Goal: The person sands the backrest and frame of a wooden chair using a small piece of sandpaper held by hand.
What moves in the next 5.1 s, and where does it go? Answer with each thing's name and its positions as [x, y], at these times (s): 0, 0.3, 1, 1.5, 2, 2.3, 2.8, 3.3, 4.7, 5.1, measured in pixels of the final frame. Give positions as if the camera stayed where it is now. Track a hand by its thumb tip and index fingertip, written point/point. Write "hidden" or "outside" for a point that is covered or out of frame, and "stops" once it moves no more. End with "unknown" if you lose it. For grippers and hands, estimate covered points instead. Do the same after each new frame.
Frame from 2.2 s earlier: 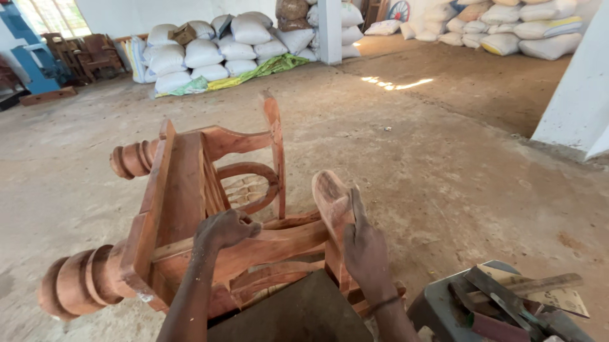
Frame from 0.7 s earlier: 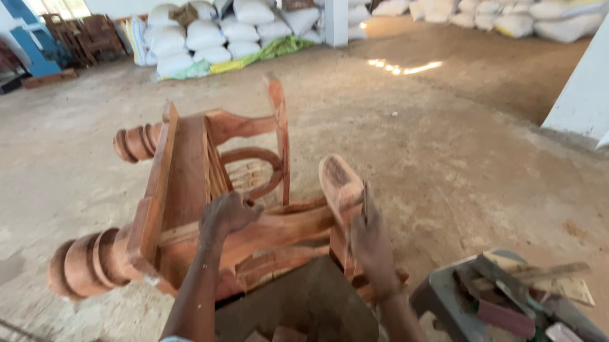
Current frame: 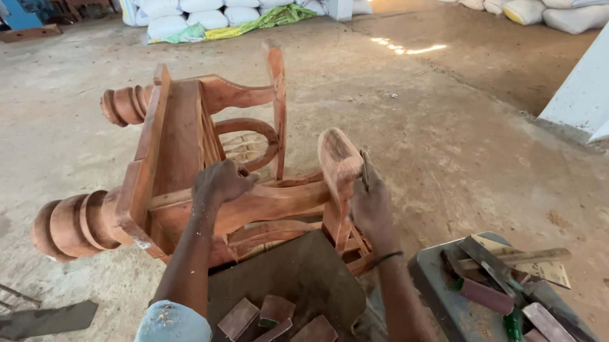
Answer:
small folded piece of sandpaper: [364, 165] [384, 177] [362, 176] [356, 151] [352, 149] [355, 158] [358, 157] [354, 165] [350, 157] [351, 162]
right hand: [359, 184]/[358, 175] [387, 192]/[385, 165] [360, 184]/[367, 141] [355, 177]/[357, 141] [357, 176]/[357, 146] [359, 176]/[358, 143] [357, 183]/[362, 149] [354, 185]/[355, 149] [352, 180]/[354, 142] [349, 186]/[355, 145]

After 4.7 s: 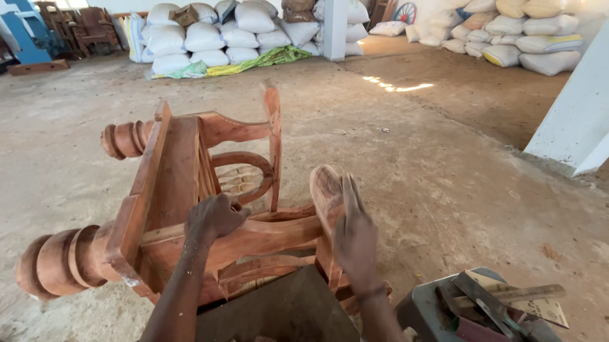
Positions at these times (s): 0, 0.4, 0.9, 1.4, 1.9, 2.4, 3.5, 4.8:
small folded piece of sandpaper: [345, 187] [347, 192] [346, 181] [345, 184] [358, 205] [355, 193] [358, 203] hidden
right hand: [348, 210]/[349, 173] [345, 215]/[350, 175] [339, 207]/[349, 175] [346, 215]/[351, 180] [360, 219]/[361, 183] [354, 213]/[358, 183] [352, 224]/[362, 194] [350, 251]/[358, 230]

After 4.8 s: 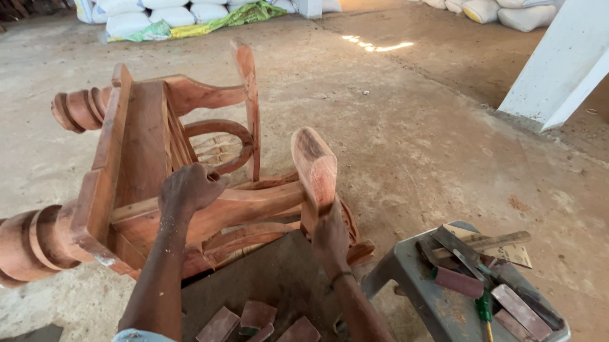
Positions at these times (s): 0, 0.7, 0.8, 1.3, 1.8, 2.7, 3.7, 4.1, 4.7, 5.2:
small folded piece of sandpaper: hidden [333, 201] [339, 187] [332, 198] [334, 197] [338, 163] [344, 155] [331, 179] [334, 191] [333, 172]
right hand: [329, 216]/[337, 194] [331, 212]/[341, 188] [321, 198]/[346, 173] [321, 204]/[346, 178] [310, 199]/[346, 180] [323, 186]/[345, 156] [345, 177]/[347, 146] [335, 197]/[335, 171] stops

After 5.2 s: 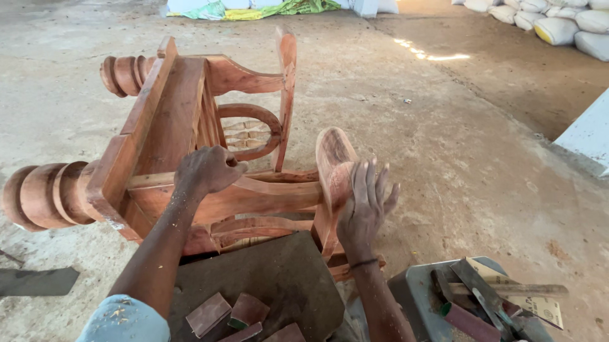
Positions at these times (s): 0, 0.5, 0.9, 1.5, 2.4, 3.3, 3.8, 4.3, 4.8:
small folded piece of sandpaper: [357, 176] [355, 175] [356, 182] [355, 154] [355, 143] [357, 143] [356, 152] [362, 153] [367, 155]
right hand: [357, 200]/[364, 172] [355, 198]/[361, 169] [356, 194]/[361, 167] [357, 176]/[359, 147] [356, 181]/[358, 149] [351, 186]/[361, 151] [355, 181]/[363, 149] [345, 188]/[349, 157] [371, 184]/[370, 143]

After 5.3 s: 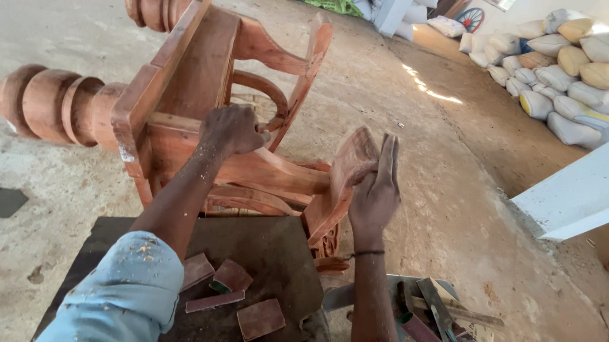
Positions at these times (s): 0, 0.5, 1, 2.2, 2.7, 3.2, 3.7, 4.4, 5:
small folded piece of sandpaper: [388, 146] [378, 164] [388, 150] [386, 163] [386, 169] [384, 153] [384, 180] [388, 160] [358, 228]
left hand: [265, 138]/[247, 135] [266, 137]/[249, 135] [269, 137]/[252, 133] [268, 138]/[252, 135] [268, 139]/[249, 137] [269, 140]/[250, 134] [269, 142]/[250, 137] [271, 143]/[256, 140] [272, 149]/[259, 144]
right hand: [375, 179]/[394, 139] [372, 188]/[380, 155] [378, 177]/[391, 143] [377, 182]/[394, 148] [373, 189]/[393, 158] [379, 180]/[392, 150] [374, 189]/[394, 156] [372, 189]/[397, 164] [351, 233]/[372, 217]

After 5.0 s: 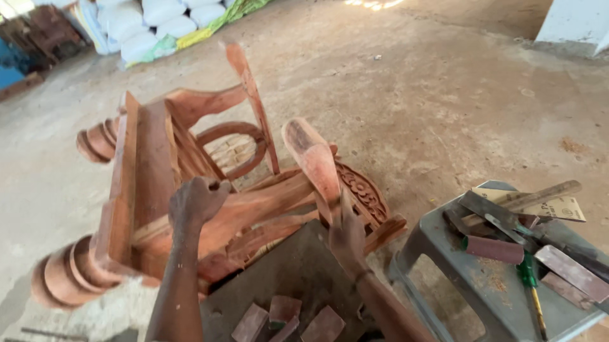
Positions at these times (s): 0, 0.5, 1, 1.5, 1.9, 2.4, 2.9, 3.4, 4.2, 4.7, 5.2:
small folded piece of sandpaper: [342, 194] [340, 198] [342, 206] [326, 164] [304, 173] [291, 150] [295, 162] [298, 172] [290, 162] [290, 147] [295, 154]
left hand: [228, 187]/[218, 189] [227, 189]/[220, 197] [226, 186]/[217, 190] [224, 190]/[213, 199] [221, 188]/[214, 194] [219, 184]/[212, 191] [220, 189]/[214, 196] [220, 187]/[212, 191] [217, 187]/[208, 189] [216, 190]/[207, 198] [222, 188]/[213, 193]
right hand: [337, 203]/[347, 176] [336, 211]/[352, 182] [336, 207]/[344, 195] [337, 169]/[339, 165] [312, 162]/[313, 161] [303, 154]/[307, 170] [303, 159]/[309, 164] [302, 158]/[303, 151] [293, 154]/[295, 151] [297, 159]/[306, 171] [306, 163]/[306, 169]

